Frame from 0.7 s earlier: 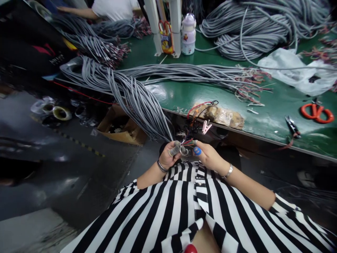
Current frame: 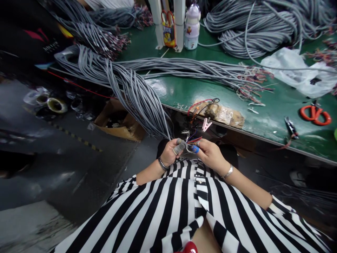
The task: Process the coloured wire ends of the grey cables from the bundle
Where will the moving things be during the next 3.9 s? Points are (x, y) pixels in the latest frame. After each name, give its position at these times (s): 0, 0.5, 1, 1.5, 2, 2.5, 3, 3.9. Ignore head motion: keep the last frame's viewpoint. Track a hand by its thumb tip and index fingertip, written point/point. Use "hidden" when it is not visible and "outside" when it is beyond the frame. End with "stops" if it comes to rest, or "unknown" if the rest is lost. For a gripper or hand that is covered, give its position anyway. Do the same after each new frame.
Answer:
grey cable with coloured wire ends: (184, 143) (179, 138) (187, 148) (188, 141) (200, 132) (201, 136) (198, 153) (193, 144)
left hand: (184, 144)/(183, 147) (179, 138)/(178, 142) (188, 154)/(187, 156) (186, 145)/(186, 143) (201, 132)/(199, 134) (203, 136)/(200, 139) (198, 151)/(197, 152) (194, 150)/(191, 148)
right hand: (193, 147)/(193, 150) (194, 159)/(197, 159) (191, 144)/(191, 146) (214, 131)/(208, 139) (211, 118)/(206, 129) (213, 116)/(203, 125) (216, 120)/(207, 128) (207, 138)/(204, 139)

